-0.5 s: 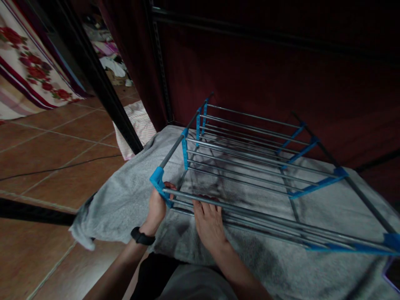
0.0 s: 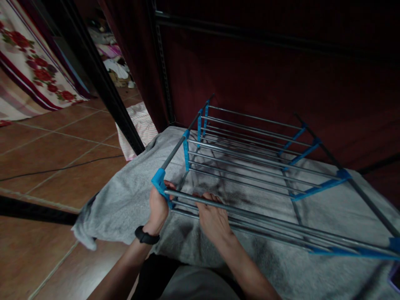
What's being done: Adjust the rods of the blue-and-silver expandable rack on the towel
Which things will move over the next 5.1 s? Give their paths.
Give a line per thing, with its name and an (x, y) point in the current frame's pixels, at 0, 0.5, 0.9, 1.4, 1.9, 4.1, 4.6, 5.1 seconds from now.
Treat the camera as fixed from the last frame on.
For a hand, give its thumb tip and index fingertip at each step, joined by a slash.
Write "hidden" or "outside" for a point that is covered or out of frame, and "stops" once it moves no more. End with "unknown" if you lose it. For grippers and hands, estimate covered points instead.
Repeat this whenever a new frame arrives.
right hand: (201, 204)/(193, 197) (201, 205)/(190, 196) (198, 207)/(189, 195) (196, 208)/(189, 196) (196, 208)/(190, 197) (207, 200)/(204, 193) stops

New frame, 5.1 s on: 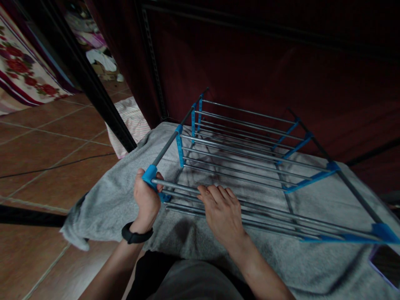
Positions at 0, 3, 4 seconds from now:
silver metal rod: (256, 206) (250, 204) (221, 216)
silver metal rod: (242, 224) (231, 219) (229, 221)
left hand: (140, 170)/(152, 181) (151, 185)/(153, 193) unknown
right hand: (200, 197)/(197, 190) (225, 223)/(218, 213) (218, 227)/(210, 214)

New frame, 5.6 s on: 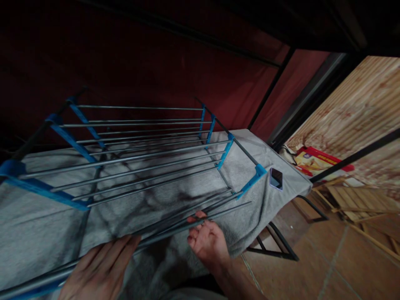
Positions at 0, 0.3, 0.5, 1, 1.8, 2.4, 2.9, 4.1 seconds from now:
silver metal rod: (162, 236) (162, 228) (173, 229) (169, 252) (163, 255) stops
silver metal rod: hidden (146, 229) (147, 229) (147, 230) (150, 229) (149, 230) (158, 220) (182, 214)
right hand: (203, 221)/(198, 217) (201, 211)/(196, 214) (210, 211)/(204, 214) (204, 240)/(198, 244) (221, 219)/(215, 217) (208, 224)/(199, 219) (252, 196)/(259, 189) (248, 184)/(250, 180)

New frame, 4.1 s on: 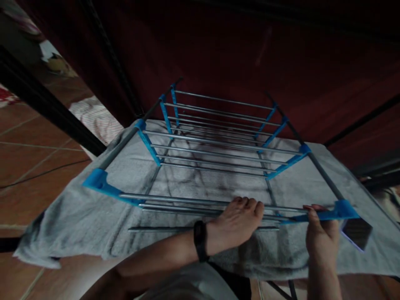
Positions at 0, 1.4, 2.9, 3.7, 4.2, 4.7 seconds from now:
silver metal rod: (225, 203) (219, 205) (214, 204) (227, 204) (212, 207) (212, 207)
left hand: (259, 221)/(262, 210) (276, 213)/(283, 210) (185, 221)/(187, 218) (157, 200)/(158, 208) (156, 199)/(157, 207) (130, 206)/(122, 201)
right hand: (312, 212)/(315, 209) (306, 215)/(307, 205) (226, 228)/(217, 218) (209, 214)/(206, 212) stops

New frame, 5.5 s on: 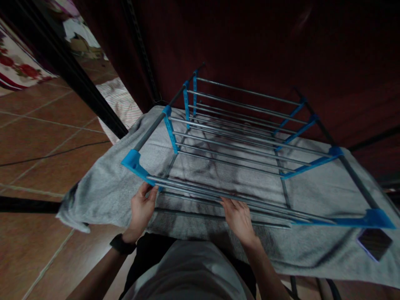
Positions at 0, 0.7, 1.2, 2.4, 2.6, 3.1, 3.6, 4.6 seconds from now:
left hand: (159, 185)/(157, 182) (163, 189)/(158, 186) (162, 191)/(158, 188) (163, 191)/(160, 190) stops
right hand: (223, 204)/(219, 199) (222, 212)/(217, 203) (218, 208)/(215, 203) stops

